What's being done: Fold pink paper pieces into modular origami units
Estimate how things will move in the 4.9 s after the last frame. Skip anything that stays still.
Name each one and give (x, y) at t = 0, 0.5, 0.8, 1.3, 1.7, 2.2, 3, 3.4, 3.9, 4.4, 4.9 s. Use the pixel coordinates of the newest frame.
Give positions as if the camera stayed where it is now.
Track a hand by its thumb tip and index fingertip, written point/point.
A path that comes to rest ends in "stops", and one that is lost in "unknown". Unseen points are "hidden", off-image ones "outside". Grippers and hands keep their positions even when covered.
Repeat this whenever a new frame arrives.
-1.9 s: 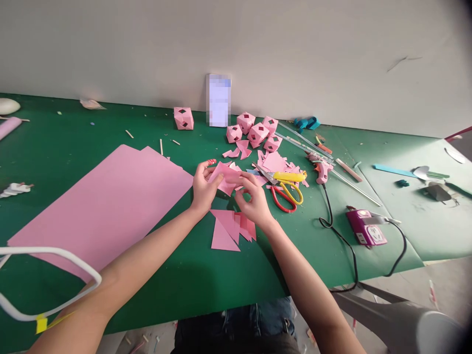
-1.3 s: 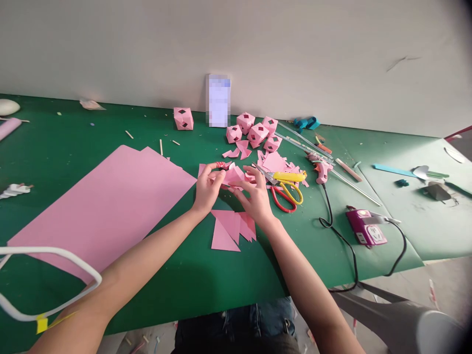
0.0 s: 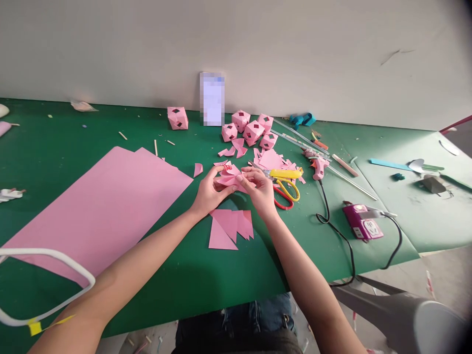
left hand: (240, 187)/(230, 170) (241, 188)/(231, 170) (240, 187)/(231, 171) (228, 171)/(214, 163) (229, 173)/(217, 164) (231, 176)/(219, 166) (234, 179)/(224, 168) (235, 180)/(225, 169) (232, 177)/(222, 168) (231, 176)/(215, 165) (239, 185)/(224, 170)
right hand: (237, 175)/(239, 179) (238, 175)/(239, 180) (239, 175)/(240, 181) (237, 174)/(243, 166) (230, 177)/(235, 177) (233, 176)/(235, 183) (239, 174)/(242, 183) (244, 172)/(243, 184) (263, 165)/(242, 176) (235, 178)/(237, 185) (242, 174)/(241, 178)

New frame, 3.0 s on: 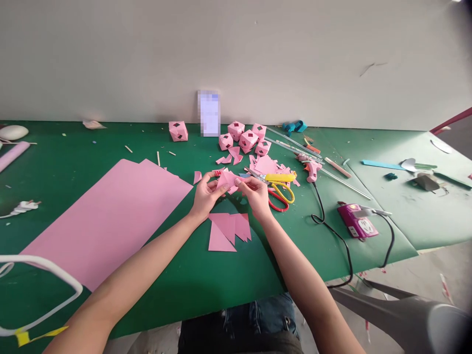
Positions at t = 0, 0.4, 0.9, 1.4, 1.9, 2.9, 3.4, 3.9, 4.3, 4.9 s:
left hand: (231, 185)/(222, 175) (232, 185)/(223, 175) (229, 182)/(220, 175) (228, 181)/(213, 173) (236, 189)/(222, 176) (233, 185)/(217, 172) (231, 182)/(215, 165) (237, 190)/(224, 171) (230, 183)/(217, 170) (231, 186)/(222, 176)
right hand: (235, 179)/(239, 188) (240, 178)/(240, 188) (257, 170)/(239, 182) (232, 183)/(235, 190) (238, 179)/(238, 183) (239, 179)/(239, 181) (241, 177)/(240, 178) (238, 178)/(238, 182) (231, 183)/(232, 185) (230, 187)/(235, 192)

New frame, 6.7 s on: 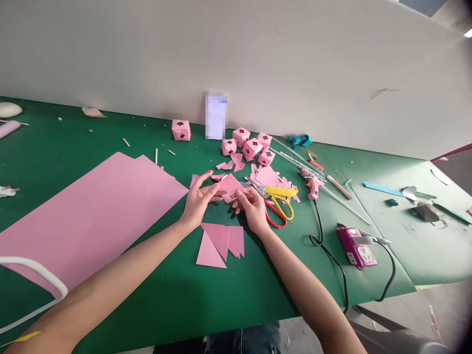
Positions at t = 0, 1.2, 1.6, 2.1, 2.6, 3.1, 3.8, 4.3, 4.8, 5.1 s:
small creased pink paper square: (229, 187) (225, 190) (224, 189) (223, 191) (222, 194) (224, 196) (228, 195) (227, 193) (233, 189) (232, 187)
left hand: (220, 182)/(213, 173) (219, 182)/(215, 177) (222, 185)/(214, 176) (222, 189)/(212, 175) (225, 191)/(214, 176) (228, 193)/(211, 173) (230, 196)/(218, 178) (228, 193)/(219, 180) (231, 197)/(221, 182) (226, 190)/(215, 178)
right hand: (237, 191)/(238, 195) (233, 194)/(232, 192) (232, 194)/(230, 192) (232, 195)/(233, 190) (232, 197)/(232, 186) (226, 201)/(224, 199) (229, 196)/(231, 200) (228, 196)/(230, 198) (235, 191)/(240, 194) (234, 191)/(235, 195)

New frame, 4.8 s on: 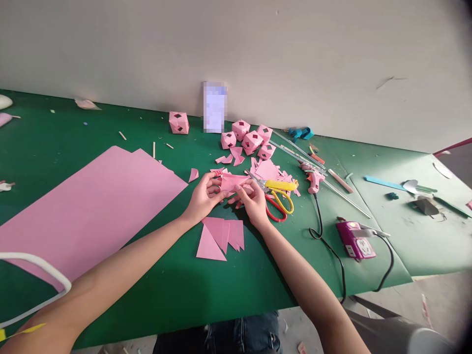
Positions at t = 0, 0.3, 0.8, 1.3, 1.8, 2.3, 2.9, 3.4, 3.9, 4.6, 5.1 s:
small creased pink paper square: (232, 183) (232, 181) (229, 184) (229, 187) (222, 186) (228, 194) (228, 189) (231, 187) (229, 187) (231, 184) (231, 188)
left hand: (231, 191)/(221, 176) (226, 185)/(215, 173) (228, 188)/(220, 174) (228, 189)/(219, 173) (218, 178)/(212, 172) (229, 189)/(219, 178) (227, 186)/(218, 174) (227, 191)/(218, 171) (222, 184)/(218, 172) (229, 189)/(220, 174) (230, 191)/(220, 178)
right hand: (235, 185)/(240, 189) (234, 185)/(235, 189) (236, 185)/(233, 184) (235, 186)/(235, 189) (234, 190)/(230, 182) (223, 201)/(225, 190) (230, 199)/(224, 194) (237, 197)/(227, 188) (234, 197)/(228, 189) (231, 192)/(243, 176) (234, 188)/(236, 190)

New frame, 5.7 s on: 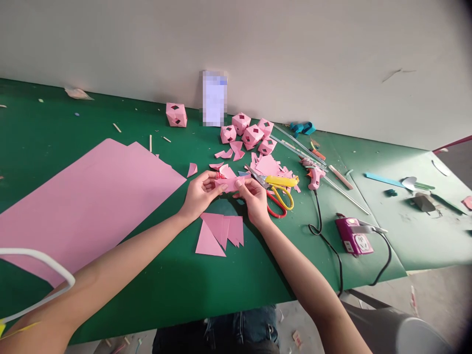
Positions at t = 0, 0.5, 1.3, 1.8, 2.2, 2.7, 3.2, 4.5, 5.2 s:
left hand: (230, 185)/(222, 178) (230, 185)/(222, 180) (229, 184)/(218, 177) (229, 185)/(218, 178) (229, 185)/(219, 177) (233, 193)/(226, 180) (233, 190)/(223, 170) (234, 191)/(225, 174) (232, 188)/(219, 166)
right hand: (237, 181)/(237, 185) (237, 181)/(238, 186) (236, 181)/(238, 186) (236, 181)/(238, 187) (236, 180)/(238, 186) (234, 184)/(238, 191) (228, 189)/(231, 187) (236, 180)/(236, 188) (232, 182)/(232, 190)

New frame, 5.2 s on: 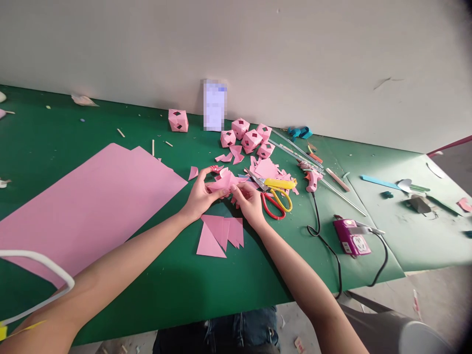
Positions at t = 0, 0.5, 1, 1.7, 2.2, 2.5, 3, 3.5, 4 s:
small creased pink paper square: (223, 184) (227, 184) (230, 182) (233, 181) (234, 183) (234, 183) (233, 183) (225, 180) hidden
left hand: (231, 190)/(218, 169) (232, 191)/(219, 172) (231, 190)/(220, 173) (232, 189)/(220, 175) (232, 189)/(219, 175) (226, 183)/(215, 172) (227, 184)/(218, 174) (220, 181)/(217, 175) (219, 180)/(220, 177)

